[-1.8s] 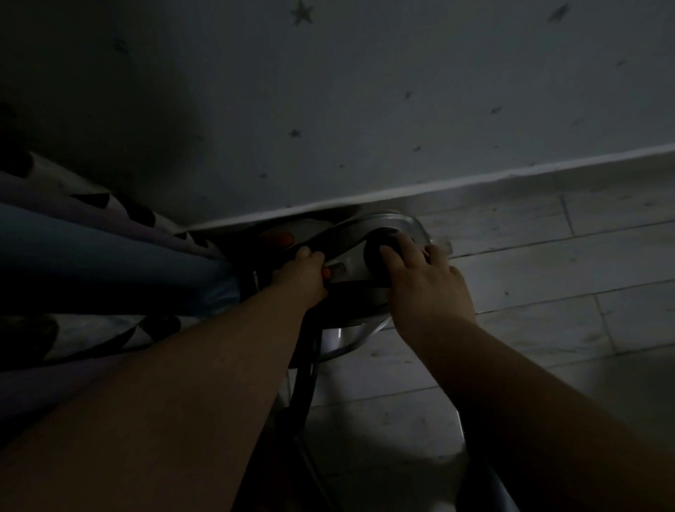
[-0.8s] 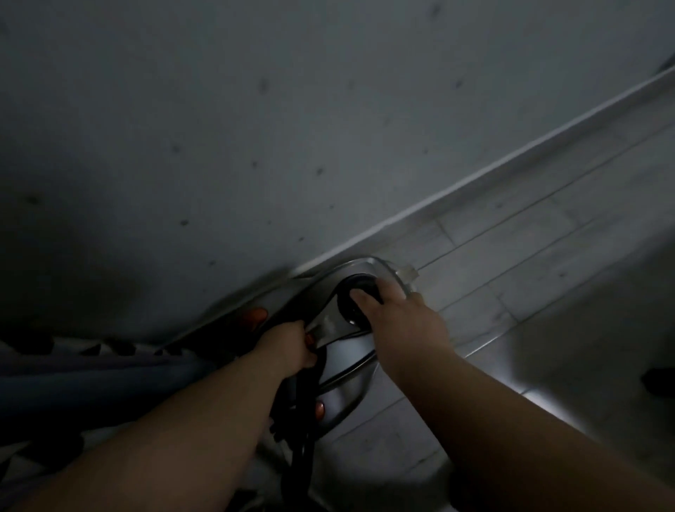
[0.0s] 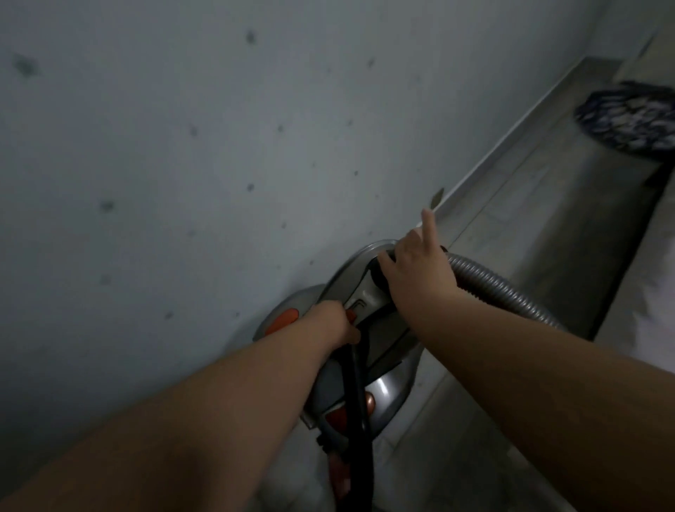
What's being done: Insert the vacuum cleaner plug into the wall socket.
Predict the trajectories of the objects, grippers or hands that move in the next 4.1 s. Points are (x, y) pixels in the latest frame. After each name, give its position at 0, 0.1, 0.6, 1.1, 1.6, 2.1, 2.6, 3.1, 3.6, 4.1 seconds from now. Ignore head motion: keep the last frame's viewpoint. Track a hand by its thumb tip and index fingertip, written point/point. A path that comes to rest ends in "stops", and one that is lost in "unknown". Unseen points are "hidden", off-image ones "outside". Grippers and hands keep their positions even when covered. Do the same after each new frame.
grey canister vacuum cleaner: (350, 327) (378, 298) (465, 207) (543, 131) (560, 109) (545, 137) (517, 165) (513, 173) stops
vacuum hose with black nozzle handle: (358, 417) (386, 379) (463, 261) (551, 160) (583, 128) (567, 154) (539, 178) (540, 185) (547, 180) (547, 180)
left hand: (357, 338)/(343, 329) (385, 306)/(370, 298) (477, 204)/(458, 199) (566, 114)/(546, 115) (581, 91)/(568, 96) (561, 122)/(550, 125) (530, 151)/(519, 153) (527, 158)/(514, 158) (533, 151)/(518, 148) (544, 150)/(530, 147)
right hand: (395, 287)/(390, 245) (421, 253)/(415, 220) (520, 156)/(517, 139) (604, 72)/(599, 63) (602, 54)/(594, 46) (578, 91)/(570, 86) (541, 123)/(534, 120) (539, 131)/(532, 126) (556, 128)/(546, 121) (564, 142)/(558, 135)

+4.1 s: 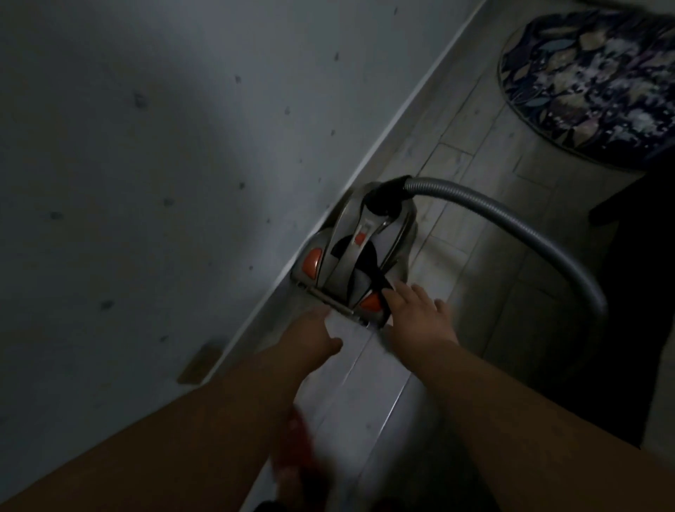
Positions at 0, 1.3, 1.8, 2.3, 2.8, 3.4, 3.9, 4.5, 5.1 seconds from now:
black power cord with plug: hidden hidden hidden hidden hidden hidden (335, 347) (339, 345) (311, 353)
left hand: (344, 339)/(328, 307) (331, 345)/(330, 316) (334, 334)/(339, 308) (333, 333)/(340, 306) (330, 333)/(340, 306) (331, 333)/(340, 307) (323, 340)/(329, 322) (335, 354)/(338, 347) (300, 370)/(303, 346)

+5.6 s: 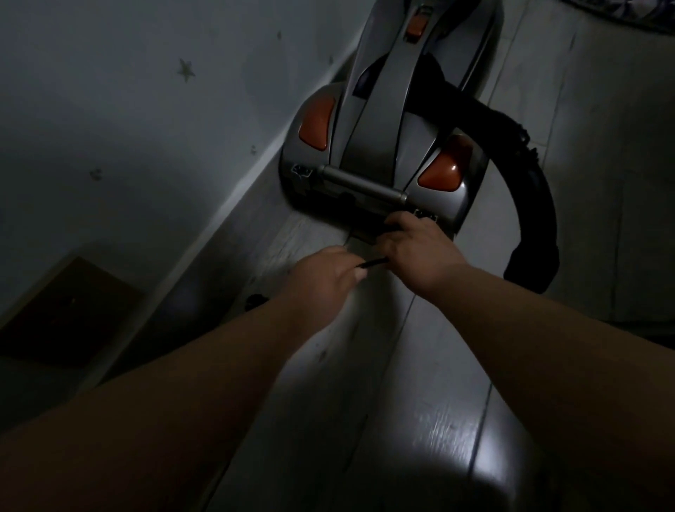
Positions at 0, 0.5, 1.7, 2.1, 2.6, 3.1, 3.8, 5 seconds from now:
black power cord with plug: (367, 265) (347, 281) (372, 275) (350, 326) (354, 308) (338, 330) (358, 281) (355, 305)
left hand: (361, 262)/(361, 266) (353, 292)/(348, 288) (365, 280)/(375, 284) (375, 304)/(378, 308) (346, 316)/(362, 325) (377, 278)/(380, 293) (368, 276)/(366, 295) (345, 307)/(349, 319)
right hand: (392, 264)/(387, 251) (373, 262)/(366, 251) (392, 261)/(379, 250) (396, 276)/(391, 272) (395, 267)/(380, 257) (380, 273)/(372, 264) (376, 264)/(359, 257) (390, 270)/(377, 259)

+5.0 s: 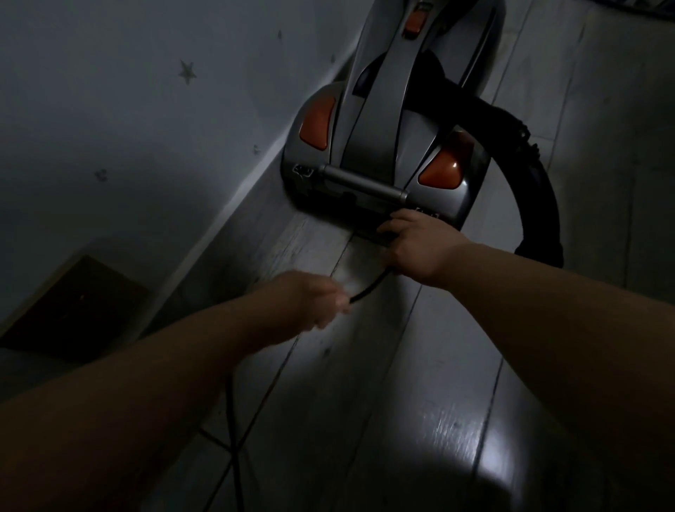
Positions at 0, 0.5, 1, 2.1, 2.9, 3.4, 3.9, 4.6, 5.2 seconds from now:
black power cord with plug: (356, 298) (378, 265) (349, 303) (170, 457) (227, 383) (174, 301) (182, 304) (177, 300) (167, 300)
left hand: (347, 300)/(351, 312) (379, 261)/(375, 276) (338, 306)/(347, 310) outside/(149, 466) (166, 433)/(175, 407) (89, 320)/(101, 299) (97, 312)/(117, 304) (96, 318)/(122, 324) (92, 311)/(115, 319)
right hand: (394, 264)/(380, 253) (381, 263)/(366, 252) (394, 263)/(379, 254) (214, 390)/(186, 385) (159, 410)/(181, 413) (63, 320)/(108, 323) (88, 323)/(109, 327) (84, 315)/(126, 315) (86, 309)/(102, 324)

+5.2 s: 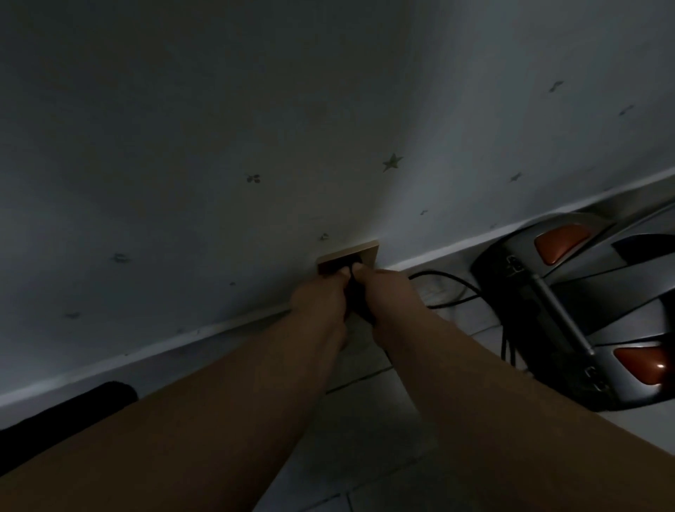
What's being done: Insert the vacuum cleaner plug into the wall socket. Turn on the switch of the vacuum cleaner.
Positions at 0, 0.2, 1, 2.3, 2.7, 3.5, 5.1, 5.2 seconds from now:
grey canister vacuum cleaner: (614, 296) (614, 296) (614, 296) (646, 278) (598, 290) (634, 286) outside outside
vacuum hose with black nozzle handle: hidden hidden outside outside (672, 391) outside outside outside
black power cord with plug: (347, 268) (345, 265) outside stops
left hand: (346, 270)/(343, 277) (345, 270)/(341, 278) (353, 285)/(358, 289) outside outside outside outside outside
right hand: (348, 270)/(345, 281) (346, 268)/(345, 280) (385, 274)/(376, 276) outside outside outside outside outside

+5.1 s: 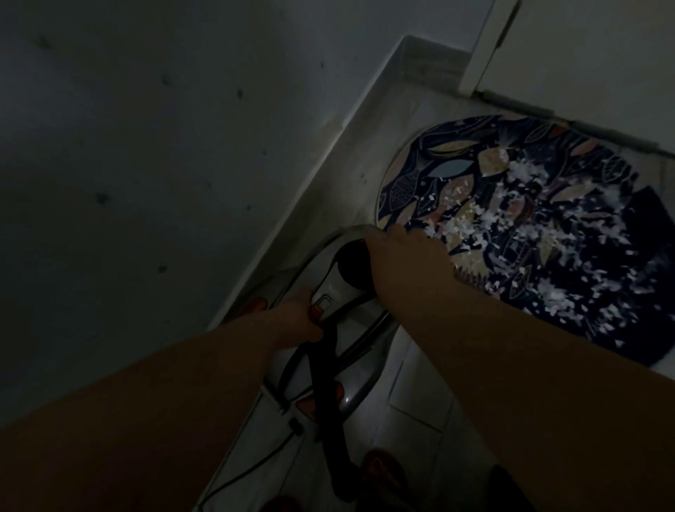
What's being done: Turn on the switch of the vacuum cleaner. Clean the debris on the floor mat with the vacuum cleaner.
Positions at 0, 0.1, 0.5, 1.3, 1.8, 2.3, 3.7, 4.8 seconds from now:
grey canister vacuum cleaner: (320, 325) (327, 312) (320, 303) (313, 305) stops
vacuum hose with black nozzle handle: (328, 412) (336, 395) (326, 379) (327, 391) (325, 386) (342, 401) (329, 327) (283, 345)
left hand: (319, 336)/(314, 301) (325, 323)/(319, 294) (319, 310)/(314, 285) (308, 325)/(275, 290) (307, 323)/(272, 287) (309, 324)/(272, 290) (304, 314)/(277, 289) (260, 339)/(246, 322)
right hand: (389, 291)/(382, 279) (385, 282)/(382, 269) (375, 269)/(373, 275) (301, 356)/(328, 318) (293, 360)/(325, 312) (323, 369)/(353, 331) (314, 301)/(337, 259) (264, 318)/(280, 266)

